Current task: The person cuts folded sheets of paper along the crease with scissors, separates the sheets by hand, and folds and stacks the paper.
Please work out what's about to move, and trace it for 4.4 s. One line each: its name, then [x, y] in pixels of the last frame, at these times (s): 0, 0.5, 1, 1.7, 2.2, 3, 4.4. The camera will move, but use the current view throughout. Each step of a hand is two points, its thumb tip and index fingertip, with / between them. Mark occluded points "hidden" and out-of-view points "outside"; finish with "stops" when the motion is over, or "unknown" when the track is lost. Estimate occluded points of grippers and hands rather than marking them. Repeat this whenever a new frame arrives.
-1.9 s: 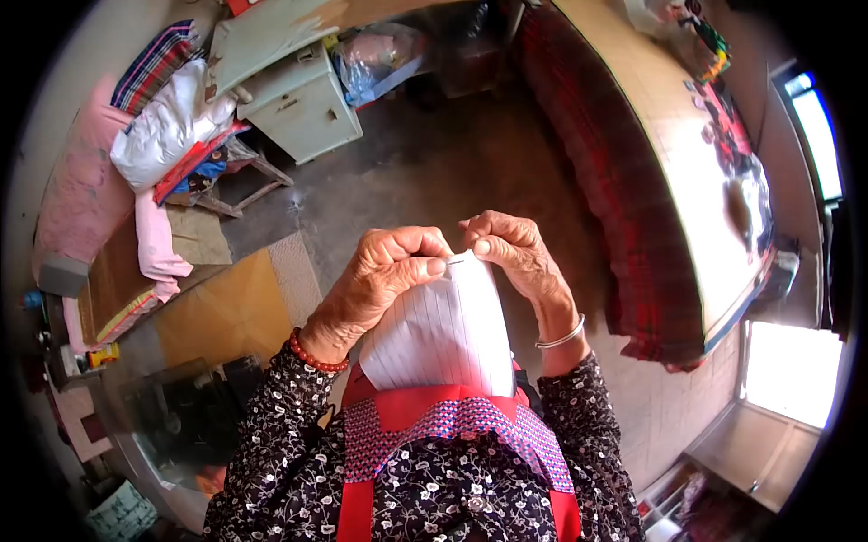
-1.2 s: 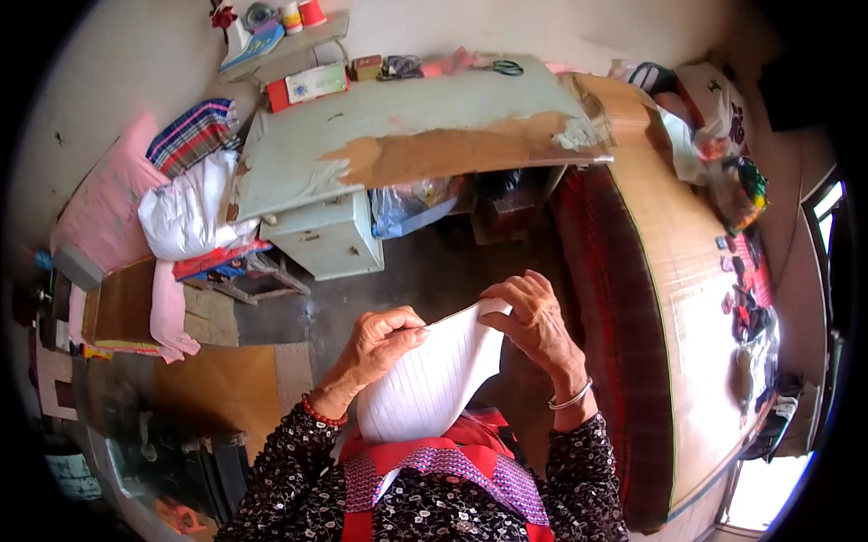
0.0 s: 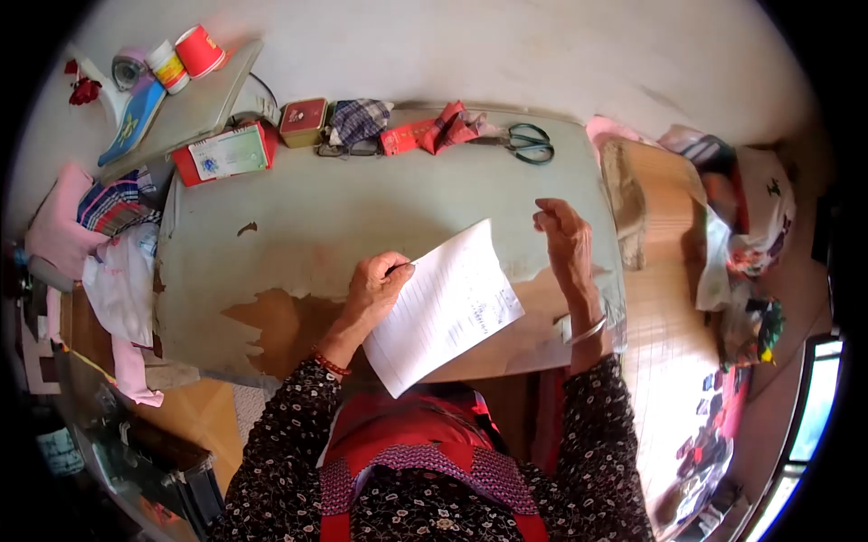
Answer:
lined paper sheets with brown back cover: [443, 306] [447, 283] [443, 283] [462, 332] [455, 344] stops
large scissors with dark green handles: [510, 141] [511, 140] [511, 166] [511, 355] [471, 358] [499, 339] [438, 358]
left hand: [411, 267]/[405, 271] [414, 291]/[400, 257] [414, 295]/[400, 259] [439, 330]/[436, 293] [437, 330]/[443, 295] [436, 329]/[437, 297] [435, 345]/[448, 345]
right hand: [543, 217]/[539, 206] [534, 152]/[521, 134] [541, 171]/[517, 144] [525, 376]/[502, 367] [489, 361]/[456, 361] [507, 346]/[489, 337] [496, 389]/[505, 370]

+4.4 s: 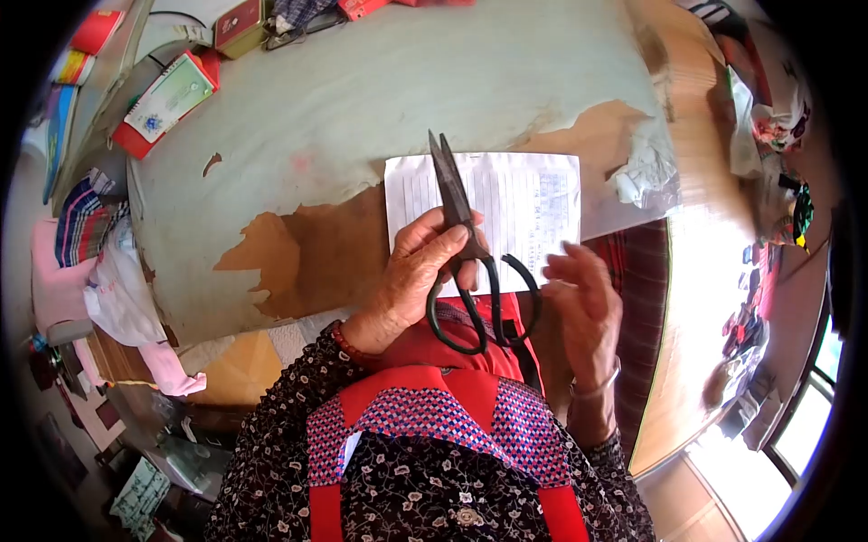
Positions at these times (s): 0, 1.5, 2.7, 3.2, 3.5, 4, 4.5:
lined paper sheets with brown back cover: [486, 221] [478, 218] [477, 212] [478, 208] stops
large scissors with dark green handles: [469, 247] [498, 246] [502, 237] [509, 234] [502, 237] [497, 227] [505, 223]
left hand: [460, 228]/[479, 224] [450, 207]/[449, 166] [456, 212]/[455, 167] [455, 211]/[456, 174] [452, 211]/[455, 176] [452, 209]/[451, 174] [450, 206]/[449, 170]
right hand: [556, 277]/[563, 248] [531, 242]/[476, 251] [535, 227]/[481, 251] [547, 222]/[491, 248] [498, 235]/[492, 250] [503, 222]/[489, 245] [495, 229]/[500, 242]

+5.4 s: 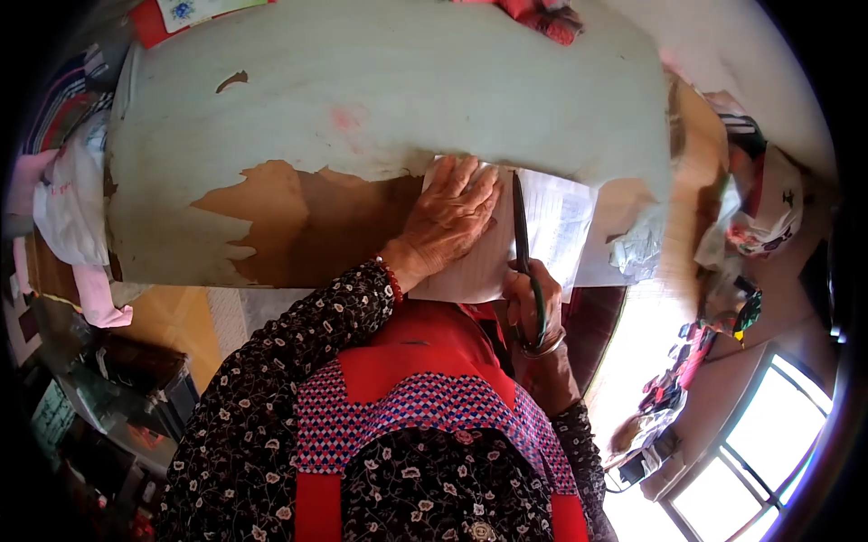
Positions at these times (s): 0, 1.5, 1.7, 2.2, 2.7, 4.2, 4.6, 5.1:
large scissors with dark green handles: [523, 262] [532, 242] [558, 228] [551, 244] [552, 292] [536, 269] [527, 264] [523, 251]
right hand: [503, 283]/[517, 266] [525, 243]/[522, 263] [554, 229]/[557, 255] [554, 251]/[553, 276] [563, 299]/[535, 301] [556, 272]/[518, 275] [520, 271]/[510, 274] [538, 249]/[506, 261]

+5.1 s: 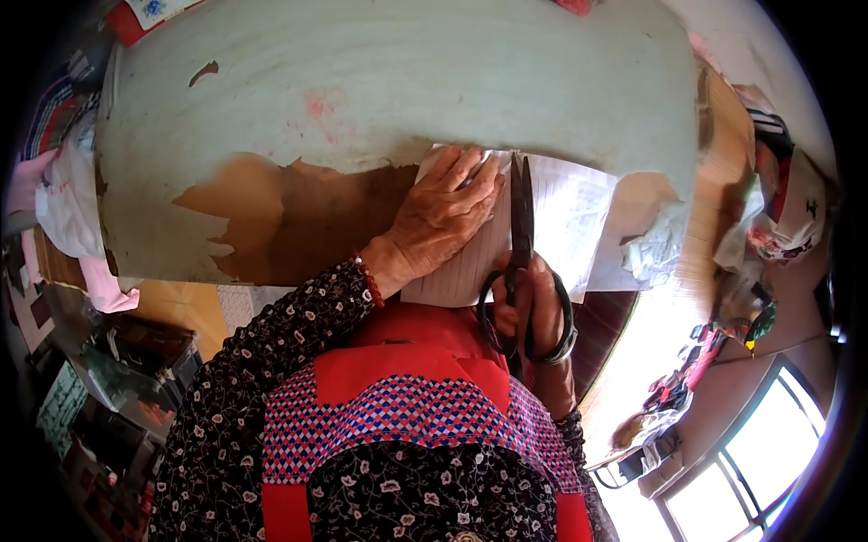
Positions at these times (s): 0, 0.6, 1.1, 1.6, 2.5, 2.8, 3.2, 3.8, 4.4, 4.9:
lined paper sheets with brown back cover: [502, 230] [503, 229] [499, 237] [488, 235] [472, 241] [480, 244] [491, 241] [495, 224] [535, 189] [481, 105]
large scissors with dark green handles: [522, 257] [584, 220] [582, 265] [619, 216] [601, 182] stops
left hand: [482, 204]/[496, 181] [481, 202]/[493, 181] [478, 200]/[491, 178] [474, 175]/[482, 150] [453, 182]/[445, 175] [454, 177]/[452, 169] [474, 191]/[464, 178] [470, 177]/[472, 166] [489, 143]/[496, 138] [410, 151]/[381, 129]
right hand: [540, 256]/[504, 265] [582, 207]/[583, 243] [575, 279]/[579, 295] [608, 241]/[634, 212] [486, 172]/[478, 173] [493, 175]/[482, 179] [500, 173]/[488, 179] [501, 165]/[496, 168] [563, 192]/[578, 166] [490, 230]/[486, 206]

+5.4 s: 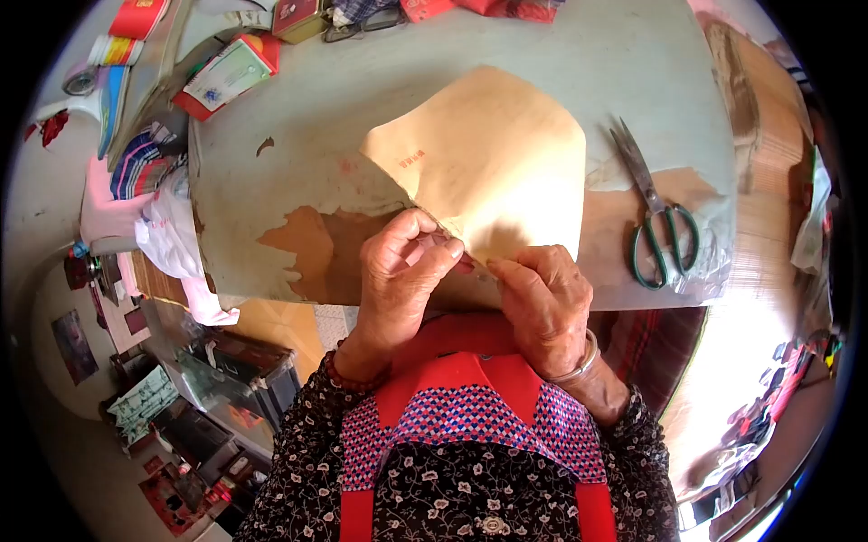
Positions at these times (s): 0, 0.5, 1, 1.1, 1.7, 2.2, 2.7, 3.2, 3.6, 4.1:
lined paper sheets with brown back cover: [488, 168] [511, 158] [517, 186] [513, 189] [479, 196] [458, 189] [454, 187] [426, 216] [408, 216] [461, 244]
large scissors with dark green handles: [654, 203] [654, 203] [654, 203] [654, 203] [663, 209] [659, 222] [659, 254] [561, 316] [518, 334] [532, 347]
left hand: [454, 245]/[453, 244] [456, 241]/[452, 237] [452, 229]/[446, 219] [443, 228]/[438, 218] [405, 202]/[401, 205] [390, 188]/[391, 178] [398, 208]/[393, 176] [378, 210]/[374, 208] [363, 221]/[361, 201] [449, 185]/[464, 170]
right hand: [511, 289]/[497, 263] [505, 307]/[489, 274] [519, 304]/[511, 273] [532, 298]/[528, 264] [644, 260]/[658, 231] [666, 273]/[679, 223] [634, 299]/[655, 258] [536, 393]/[540, 306] [487, 393]/[502, 324] [535, 415]/[506, 346]

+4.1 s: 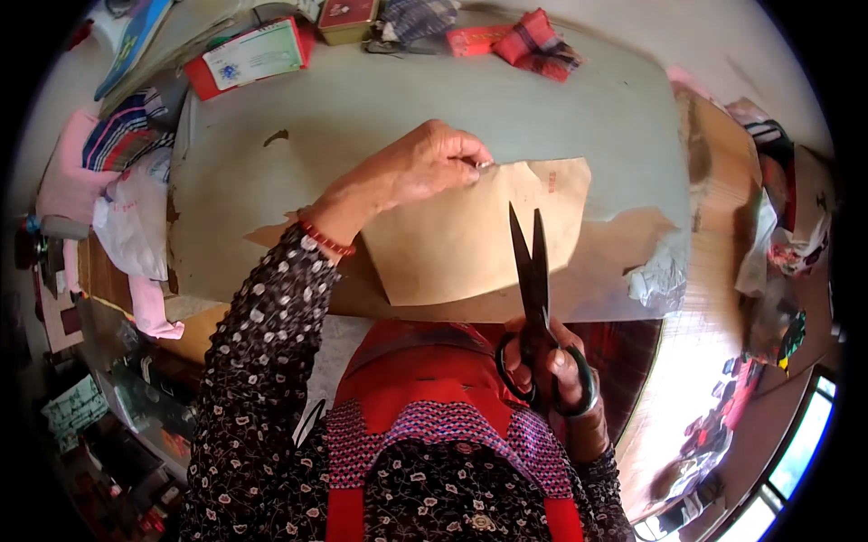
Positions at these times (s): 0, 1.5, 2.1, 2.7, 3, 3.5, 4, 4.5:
lined paper sheets with brown back cover: [477, 230] [463, 228] stops
large scissors with dark green handles: [537, 317] [493, 235] [501, 234] [488, 239] [491, 232] [478, 220] [513, 188] [490, 221]
left hand: [476, 179]/[485, 172] [464, 221]/[461, 181] [463, 222]/[462, 180] [462, 222]/[462, 184] [464, 220]/[462, 183] [460, 216]/[458, 183] stops
right hand: [559, 358]/[510, 323] [524, 245]/[480, 255] [537, 239]/[491, 255] [495, 246]/[479, 258] [537, 237]/[479, 251] [502, 223]/[472, 252] [525, 170]/[515, 216] [495, 221]/[490, 246]

